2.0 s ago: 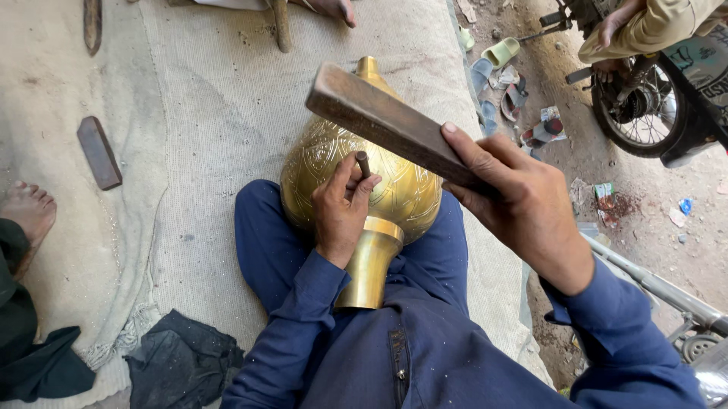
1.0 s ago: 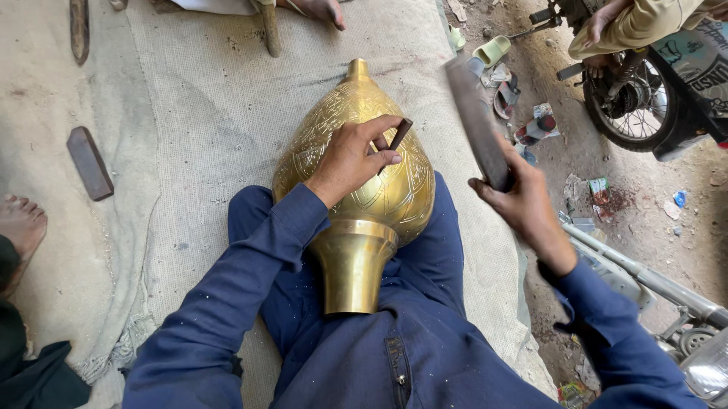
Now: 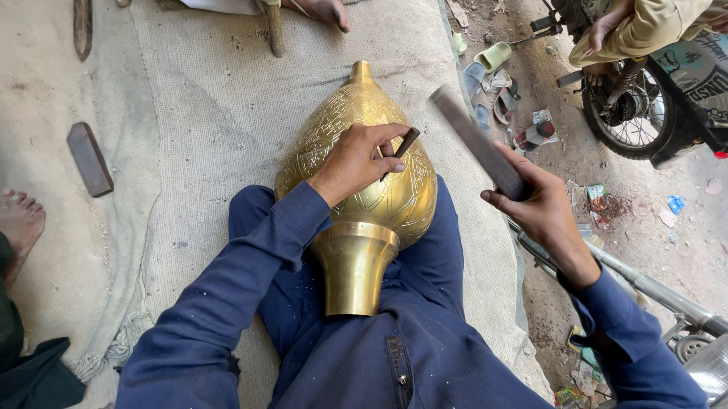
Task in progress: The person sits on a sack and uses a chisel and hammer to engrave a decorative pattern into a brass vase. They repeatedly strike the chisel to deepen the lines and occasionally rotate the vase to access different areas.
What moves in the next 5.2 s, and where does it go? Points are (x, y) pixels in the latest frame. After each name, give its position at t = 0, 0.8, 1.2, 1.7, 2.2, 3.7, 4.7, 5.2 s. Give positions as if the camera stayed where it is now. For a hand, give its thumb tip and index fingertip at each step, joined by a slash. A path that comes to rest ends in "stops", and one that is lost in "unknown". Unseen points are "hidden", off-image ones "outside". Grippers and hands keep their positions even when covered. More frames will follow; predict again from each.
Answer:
small dark metal chisel: (403, 147) (405, 150) (405, 152) (406, 156) (405, 163) (407, 170) (405, 182) (372, 122)
dark wooden striking bar: (487, 152) (488, 164) (508, 170) (487, 181) (481, 197) (509, 202) (468, 221) (451, 214)
left hand: (403, 165)/(410, 128) (404, 172)/(412, 137) (402, 174)/(411, 139) (401, 178)/(413, 142) (400, 182)/(414, 149) (399, 189)/(416, 154) (396, 198)/(415, 169) (382, 140)/(376, 107)
right hand: (482, 198)/(495, 145) (484, 207)/(506, 151) (483, 212)/(501, 167) (481, 221)/(507, 170) (478, 232)/(499, 182) (471, 244)/(503, 198) (462, 263)/(492, 225) (447, 260)/(473, 211)

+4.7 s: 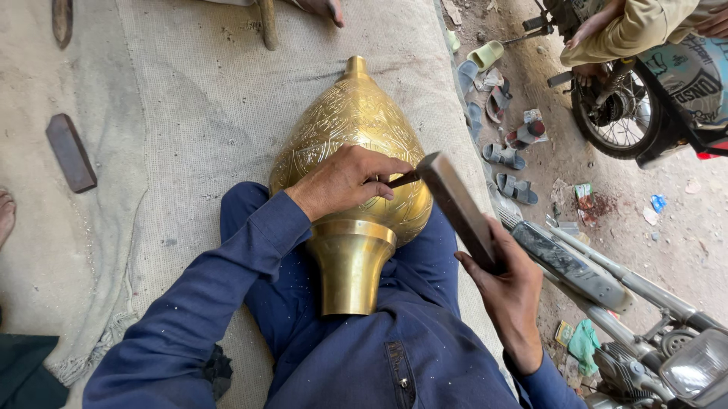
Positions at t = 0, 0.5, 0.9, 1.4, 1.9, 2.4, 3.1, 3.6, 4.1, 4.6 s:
small dark metal chisel: (403, 180) (368, 118) (390, 132) (394, 130) (399, 137) (401, 142) (402, 144) (401, 148) stops
dark wooden striking bar: (464, 219) (447, 211) (452, 175) (491, 118) (478, 153) (479, 158) (487, 163) (499, 174) (502, 174) (483, 184)
left hand: (392, 196)/(412, 166) (379, 137)/(373, 102) (396, 149)/(393, 111) (397, 150)/(400, 116) (400, 156)/(405, 120) (400, 162)/(408, 125) (398, 166)/(408, 131) (398, 169)/(410, 134) (400, 174)/(411, 136) (396, 177)/(410, 141)
right hand: (458, 260)/(488, 223) (442, 258)/(468, 209) (451, 213)/(463, 164) (480, 165)/(489, 102) (484, 189)/(492, 127) (479, 202)/(490, 148) (479, 207)/(498, 157) (474, 210)/(498, 159) (476, 214)/(501, 165) (475, 218)/(502, 169)

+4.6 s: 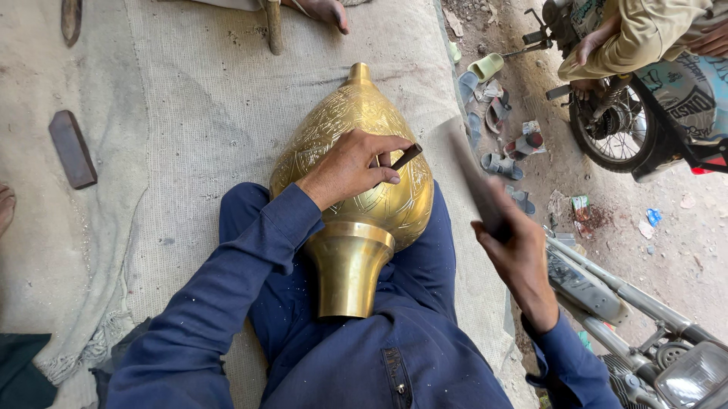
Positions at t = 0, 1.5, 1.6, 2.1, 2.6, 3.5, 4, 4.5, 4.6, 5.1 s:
small dark metal chisel: (403, 159) (357, 134) (358, 132) (363, 130) (365, 133) (366, 143) stops
dark wooden striking bar: (482, 191) (453, 193) (451, 187) (467, 104) (447, 101) (446, 117) (446, 120) (443, 125) (414, 93) (422, 102)
left hand: (396, 182)/(411, 146) (369, 143)/(356, 117) (371, 145)/(360, 116) (374, 143)/(365, 107) (374, 145)/(364, 113) (376, 152)/(363, 119) (377, 156)/(363, 125) stops
right hand: (473, 225)/(501, 177) (460, 230)/(468, 186) (456, 215)/(461, 170) (464, 116)/(447, 70) (435, 127)/(411, 74) (432, 146)/(413, 88) (434, 148)/(414, 90) (427, 151)/(410, 96) (424, 139)/(411, 76) (426, 141)/(414, 82)

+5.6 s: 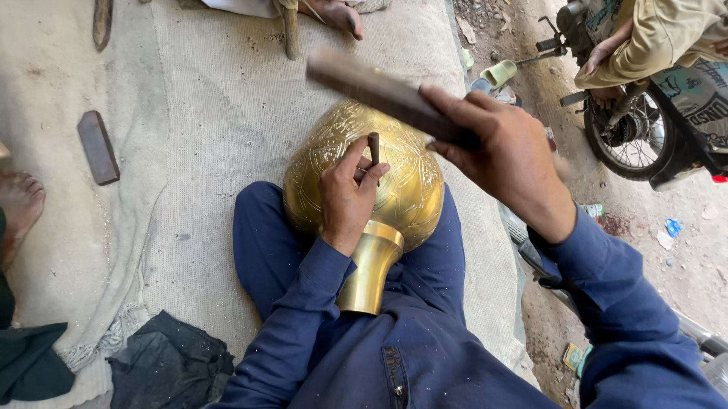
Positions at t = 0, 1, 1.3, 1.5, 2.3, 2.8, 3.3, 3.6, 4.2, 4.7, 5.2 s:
small dark metal chisel: (374, 152) (336, 145) (372, 142) (384, 142) (394, 150) (396, 153) (396, 155) (391, 149) (395, 148) (396, 155) (398, 157)
dark wooden striking bar: (421, 111) (446, 178) (444, 210) (447, 204) (487, 161) (496, 169) (478, 175) (466, 181) (502, 154) (463, 175) (470, 181)
left hand: (388, 166)/(372, 135) (354, 158)/(343, 134) (376, 159)/(374, 122) (385, 161)/(395, 125) (390, 170)/(405, 135) (389, 175)/(404, 139) (387, 178)/(404, 142) (388, 171)/(402, 136) (391, 168)/(405, 133) (392, 175)/(406, 141) (392, 178)/(410, 142)
right hand: (431, 152)/(419, 95) (451, 222)/(467, 161) (432, 254)/(457, 209) (440, 245)/(463, 200) (464, 200)/(488, 149) (465, 209)/(492, 160) (469, 213)/(501, 162) (468, 221)/(485, 172) (473, 195)/(498, 147) (468, 209)/(492, 160) (469, 221)/(489, 174)

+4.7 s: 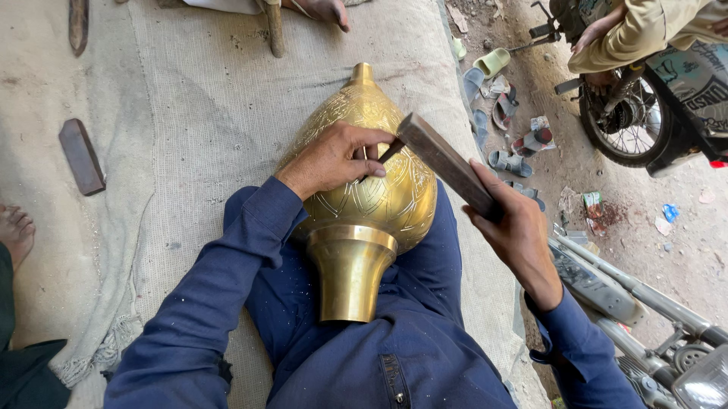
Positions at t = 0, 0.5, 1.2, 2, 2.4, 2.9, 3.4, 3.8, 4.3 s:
dark wooden striking bar: (457, 173) (465, 179) (458, 180) (493, 166) (488, 176) (499, 180) (482, 188) (501, 169) (504, 168)
right hand: (463, 208)/(486, 157) (465, 220)/(483, 171) (467, 223)/(478, 175) (471, 208)/(493, 159) (467, 217)/(496, 169) (468, 222)/(494, 175) (469, 220)/(502, 172) (468, 209)/(499, 160) (471, 213)/(498, 161)

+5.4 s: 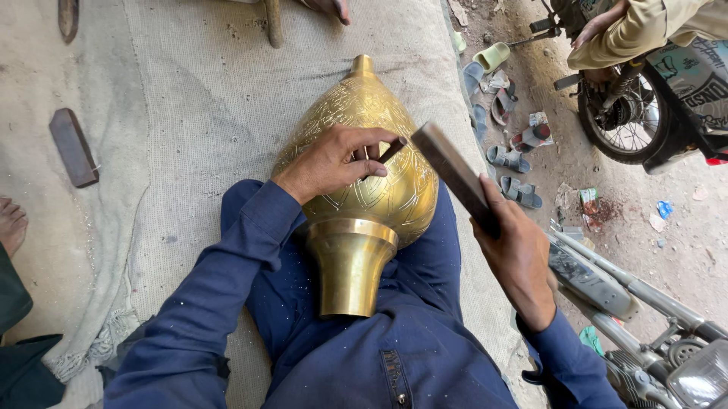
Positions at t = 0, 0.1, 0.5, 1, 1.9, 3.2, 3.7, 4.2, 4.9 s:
dark wooden striking bar: (464, 189) (465, 193) (522, 156) (515, 172) (490, 188) (479, 181) (469, 193) (463, 191) (500, 181)
right hand: (472, 228)/(485, 179) (467, 223)/(479, 175) (477, 202)/(502, 155) (478, 209)/(510, 167) (461, 231)/(497, 179) (467, 225)/(501, 172) (466, 238)/(491, 186) (465, 237)/(488, 186) (468, 229)/(499, 177)

